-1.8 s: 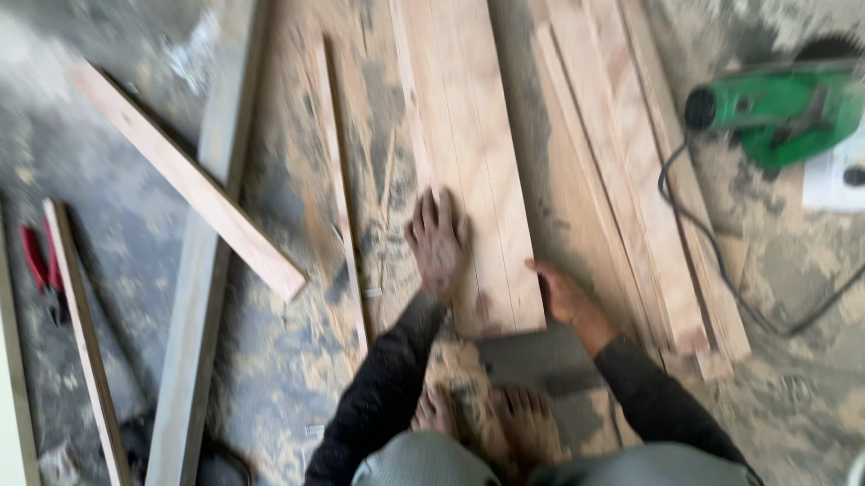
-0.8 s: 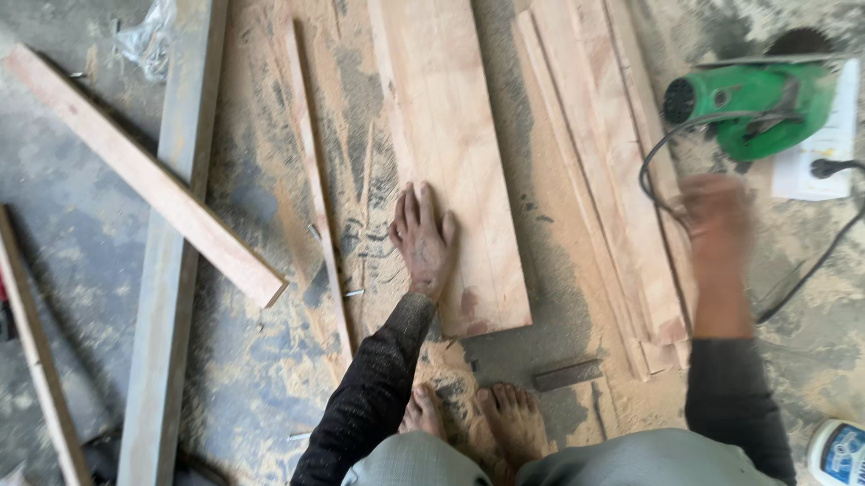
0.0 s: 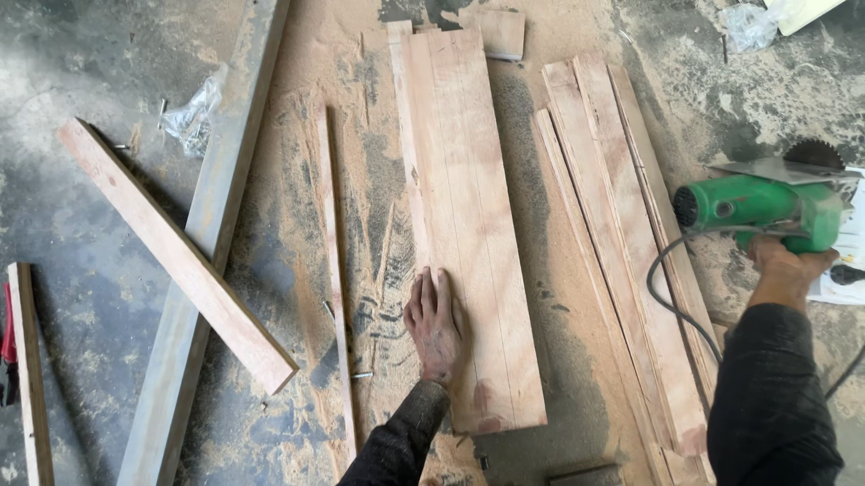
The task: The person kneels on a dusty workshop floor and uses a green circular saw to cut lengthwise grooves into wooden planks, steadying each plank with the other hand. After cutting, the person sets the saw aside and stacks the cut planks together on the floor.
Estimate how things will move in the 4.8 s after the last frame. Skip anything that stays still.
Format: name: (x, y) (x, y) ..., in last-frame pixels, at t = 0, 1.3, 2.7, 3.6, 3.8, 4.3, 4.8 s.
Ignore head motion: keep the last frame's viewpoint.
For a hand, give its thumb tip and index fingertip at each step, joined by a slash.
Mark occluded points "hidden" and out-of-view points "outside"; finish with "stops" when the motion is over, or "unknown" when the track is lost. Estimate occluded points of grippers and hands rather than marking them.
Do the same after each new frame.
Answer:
green circular saw: (770, 205) outside (589, 485) (588, 472) (587, 469) (587, 458) (586, 449)
wide wooden plank: (476, 229) (479, 260) (477, 260) (477, 254) stops
right hand: (854, 239)/(808, 207) outside outside outside outside outside outside/(616, 480)

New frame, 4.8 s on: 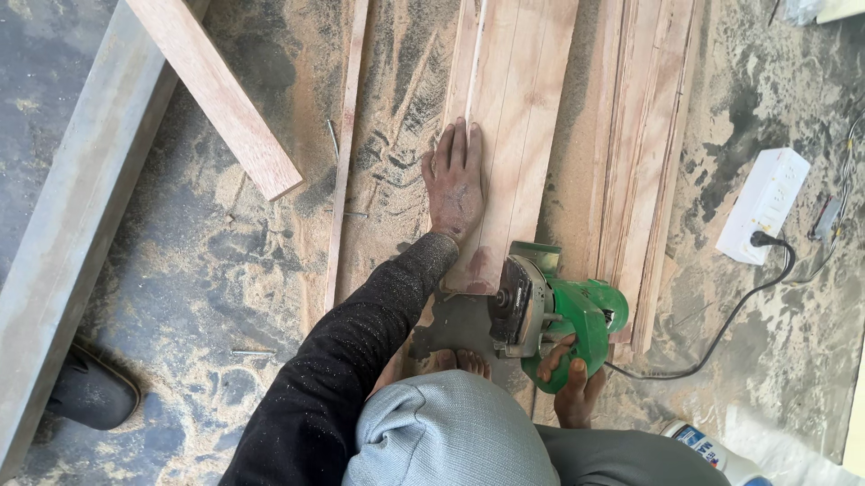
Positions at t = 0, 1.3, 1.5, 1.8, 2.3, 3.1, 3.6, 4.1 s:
green circular saw: (554, 313) (560, 288) (562, 283) (561, 278) (562, 270) (565, 252) (567, 241) (568, 228)
wide wooden plank: (516, 108) (523, 98) (523, 97) (524, 96) (524, 94) (522, 91) stops
right hand: (582, 360)/(566, 340) (587, 332)/(572, 315) (589, 326)/(573, 311) (589, 319)/(574, 305) (591, 310)/(577, 296) (574, 285)/(578, 277) (574, 272)/(576, 265) (576, 257)/(574, 249)

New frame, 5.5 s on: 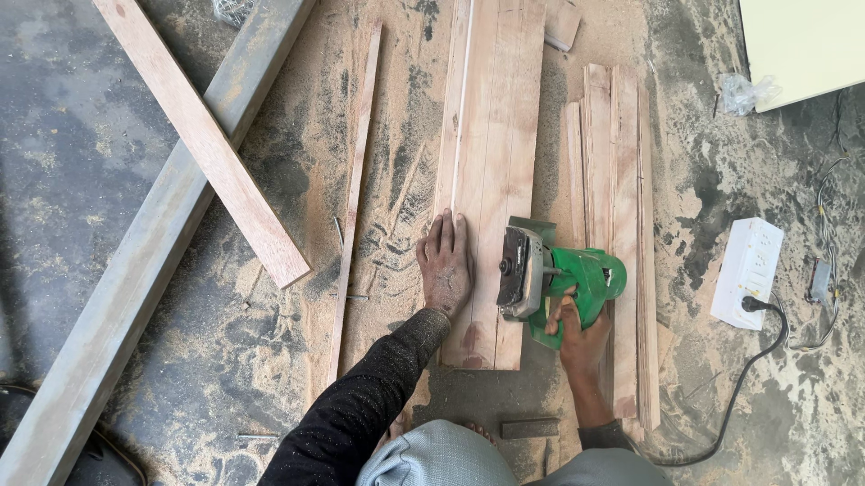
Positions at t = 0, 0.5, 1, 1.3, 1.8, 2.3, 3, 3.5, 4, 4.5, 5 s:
green circular saw: (557, 275) (558, 265) (559, 253) (560, 245) (561, 234) (561, 221) (562, 202) (563, 189) (564, 174) (564, 159) (564, 150)
right hand: (565, 298)/(564, 293) (566, 291)/(566, 281) (569, 274)/(570, 267) (571, 268)/(570, 258) (573, 256)/(571, 247) (571, 241)/(572, 231) (572, 217)/(570, 210) (572, 199)/(570, 196) (573, 183)/(571, 180) (575, 168)/(573, 166) (577, 165)/(575, 158)

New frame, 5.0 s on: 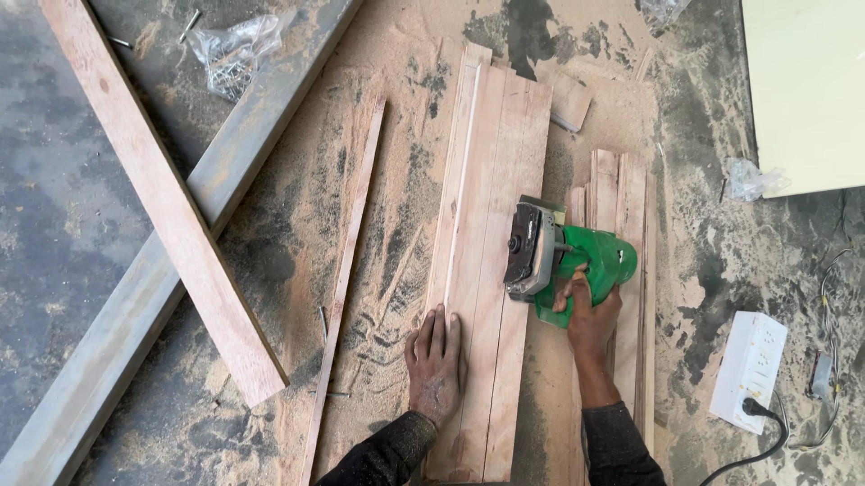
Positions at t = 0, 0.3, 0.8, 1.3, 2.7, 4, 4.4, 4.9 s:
green circular saw: (565, 259) (567, 251) (567, 238) (569, 224) (572, 185) (574, 149) (575, 140) (576, 130)
right hand: (577, 278)/(576, 268) (577, 271)/(576, 260) (577, 258)/(577, 246) (578, 240)/(576, 234) (581, 192)/(579, 190) (585, 147)/(582, 149) (585, 136)/(582, 141) (586, 126)/(581, 129)

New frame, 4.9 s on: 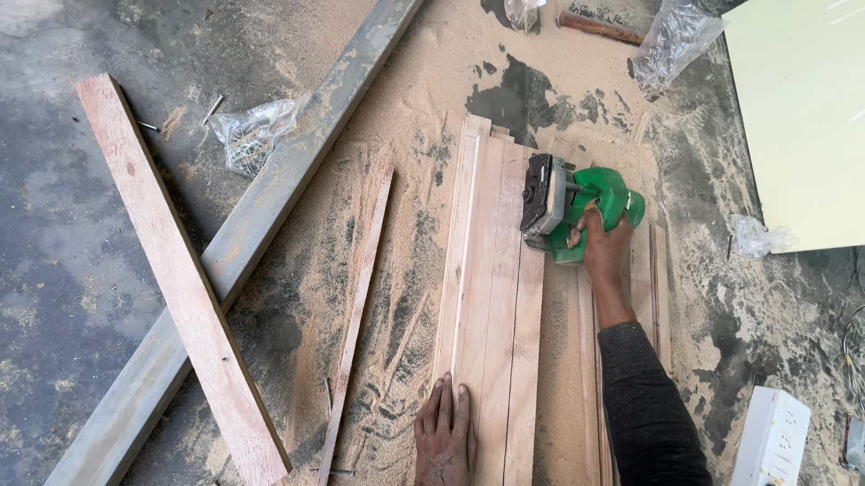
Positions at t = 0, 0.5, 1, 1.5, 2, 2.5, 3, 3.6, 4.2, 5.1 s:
green circular saw: (578, 205) (578, 190) (578, 181) (571, 173) (632, 203) (712, 328) (734, 435) (741, 451) stops
wide wooden plank: (499, 347) (500, 347) (499, 347) (483, 343) (481, 341) (477, 349) (487, 357) (483, 354) (478, 351) (475, 358)
narrow wooden strip: hidden hidden hidden (515, 351) (515, 351) (515, 351) (515, 351) (515, 351) (515, 351) (537, 386)
right hand: (588, 202)/(584, 204) (587, 184)/(584, 186) (587, 173)/(583, 175) (581, 165)/(582, 157) (652, 223)/(654, 208) (763, 371)/(754, 360) outside (803, 485)/(799, 471) outside (542, 485)/(561, 451)

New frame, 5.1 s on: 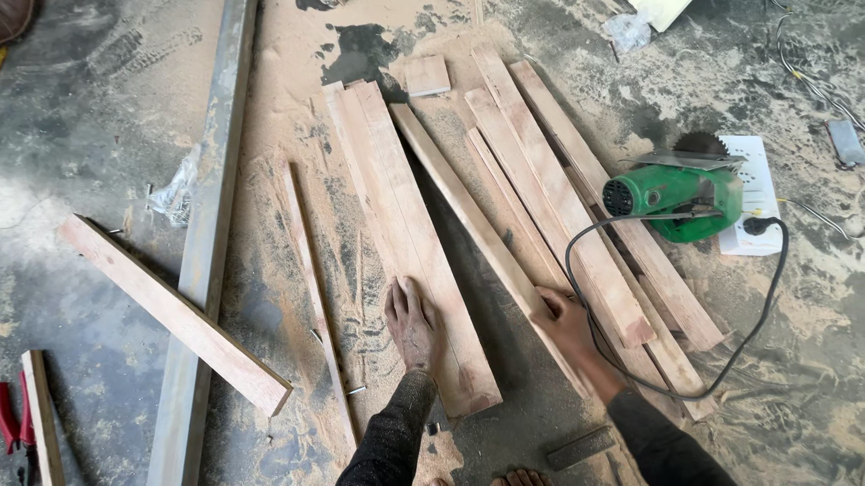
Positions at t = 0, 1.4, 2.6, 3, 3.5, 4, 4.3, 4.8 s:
wide wooden plank: (415, 247) (414, 246) (435, 270) (435, 261) (436, 241) stops
narrow wooden strip: (489, 246) (568, 245) stops
left hand: (425, 299)/(406, 276) (426, 301)/(406, 277) (448, 328)/(427, 302) (448, 315)/(427, 289) (451, 295)/(429, 269) (454, 301)/(433, 273) (455, 298)/(432, 271) (445, 301)/(426, 276)
right hand: (526, 315)/(537, 285) (534, 349)/(537, 325) (496, 372)/(497, 363) (493, 356)/(492, 352) (496, 338)/(494, 332) (493, 358)/(490, 344) stops

